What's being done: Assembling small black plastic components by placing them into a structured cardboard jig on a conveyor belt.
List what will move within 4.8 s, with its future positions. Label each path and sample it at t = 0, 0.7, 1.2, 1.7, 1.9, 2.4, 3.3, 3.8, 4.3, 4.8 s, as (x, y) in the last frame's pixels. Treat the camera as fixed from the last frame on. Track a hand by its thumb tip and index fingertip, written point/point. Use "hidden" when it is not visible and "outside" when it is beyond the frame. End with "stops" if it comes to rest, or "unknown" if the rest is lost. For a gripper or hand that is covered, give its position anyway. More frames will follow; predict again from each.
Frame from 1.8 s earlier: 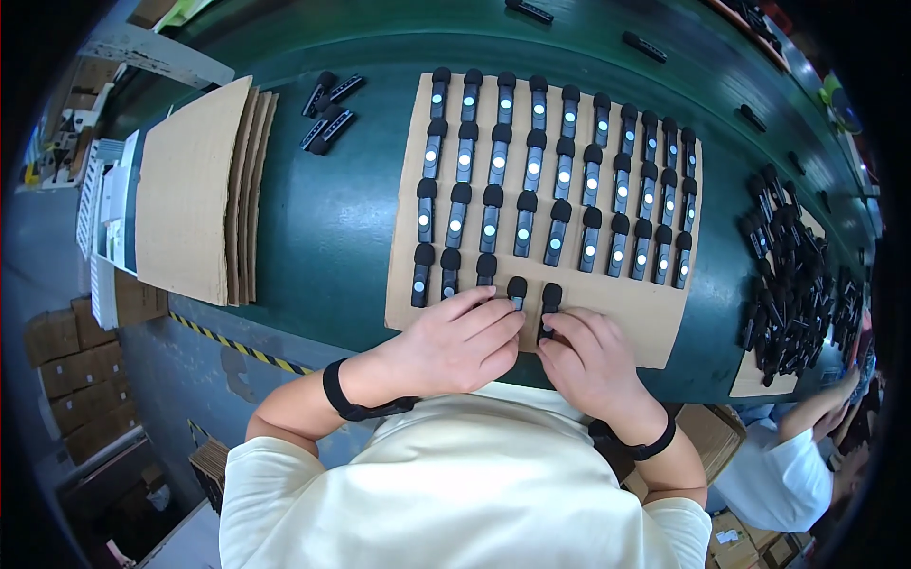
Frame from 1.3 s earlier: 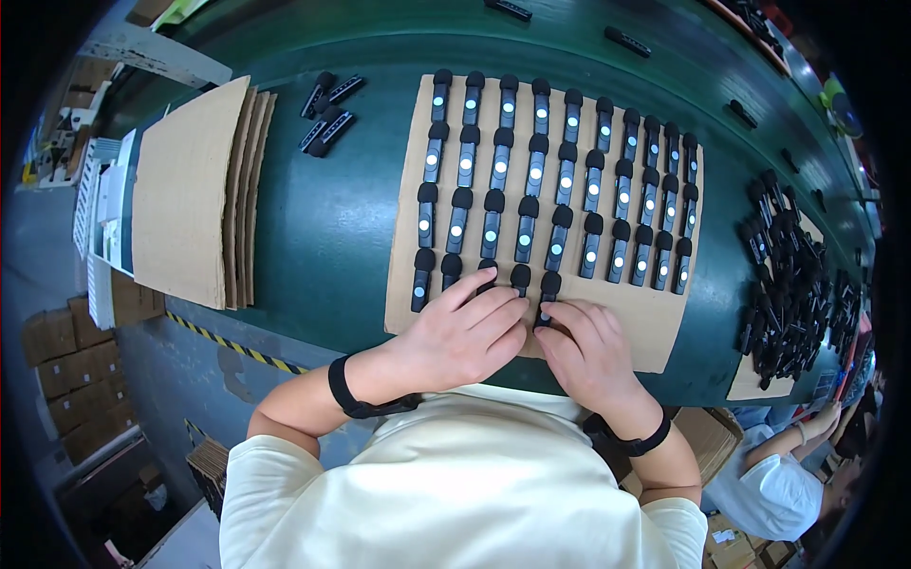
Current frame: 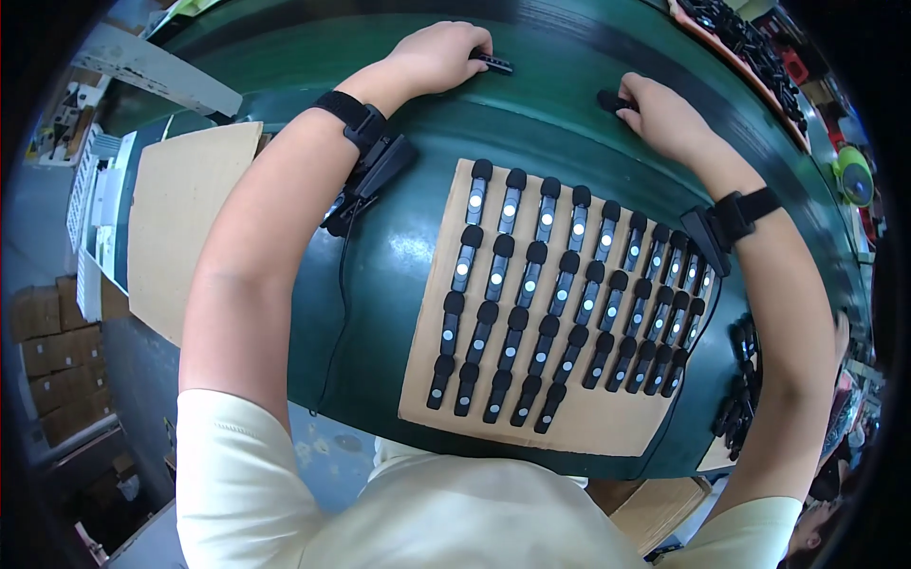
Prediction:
black clip-on microphone: (488, 61) (494, 376) (520, 433) (527, 437) (528, 438) (547, 428) (573, 397) (572, 385) (583, 412) (583, 412)
black clip-on microphone: (618, 102) (633, 445) (612, 477) (615, 474) (617, 473) (621, 469) (605, 428) (599, 409) (607, 415) (607, 415)
left hand: (478, 65)/(486, 50) (490, 402)/(501, 365) (514, 450)/(532, 428) (520, 453)/(538, 435) (525, 452)/(541, 436) (532, 433)/(556, 426) (555, 445)/(573, 437) (554, 436)/(566, 428) (537, 415)/(553, 406) (515, 58)/(511, 46)
right hand: (626, 113)/(623, 93) (609, 427)/(627, 405) (583, 453)/(604, 439) (587, 450)/(605, 439) (592, 452)/(608, 442) (603, 450)/(620, 442) (597, 438)/(607, 438) (586, 433)/(589, 428) (677, 404)/(689, 387) (697, 155)/(696, 134)

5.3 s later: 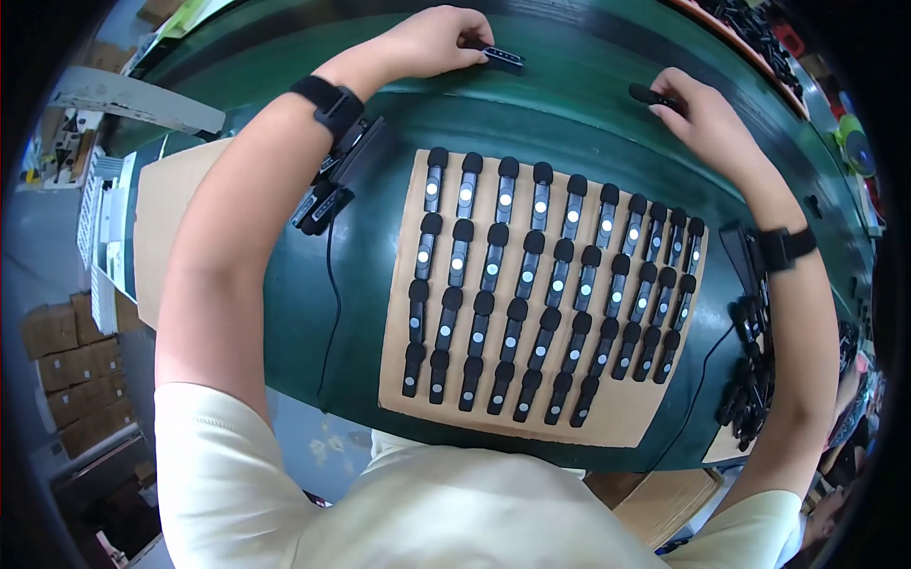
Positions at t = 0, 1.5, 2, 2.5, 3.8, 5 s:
black clip-on microphone: (494, 53) (507, 426) (521, 423) (542, 431) (606, 394) (604, 401)
black clip-on microphone: (656, 98) (592, 451) (595, 451) (568, 432) (622, 401) (623, 403)
left hand: (483, 63)/(483, 53) (500, 440)/(514, 419) (510, 424)/(528, 407) (521, 420)/(544, 415) (586, 433)/(599, 424) (448, 65)/(450, 50)
right hand: (663, 114)/(659, 94) (571, 443)/(589, 430) (585, 445)/(608, 429) (564, 425)/(571, 417) (615, 431)/(623, 429) (744, 151)/(745, 137)

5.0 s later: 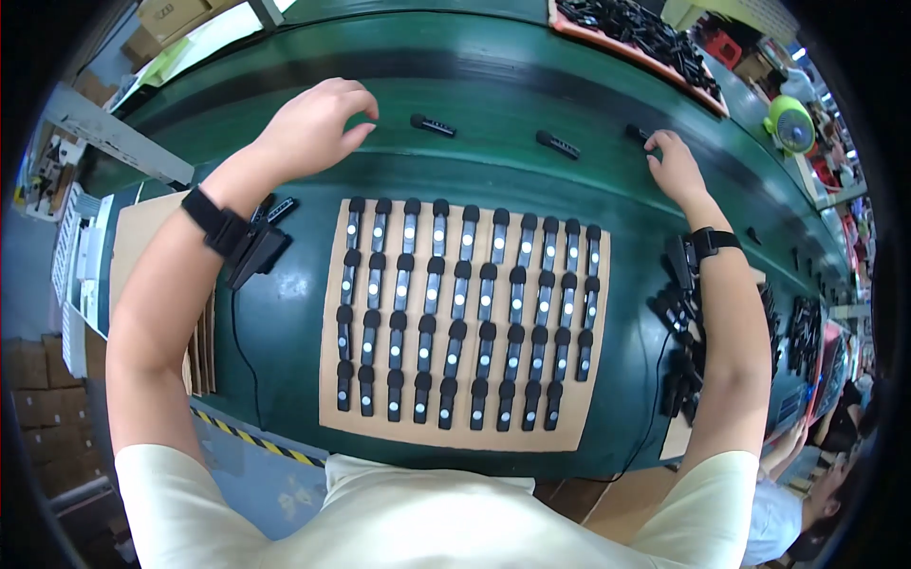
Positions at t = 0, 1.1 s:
black clip-on microphone: (433, 125) (384, 117)
black clip-on microphone: (558, 144) (664, 290)
right hand: (654, 158)/(653, 144) (669, 303)/(675, 282)

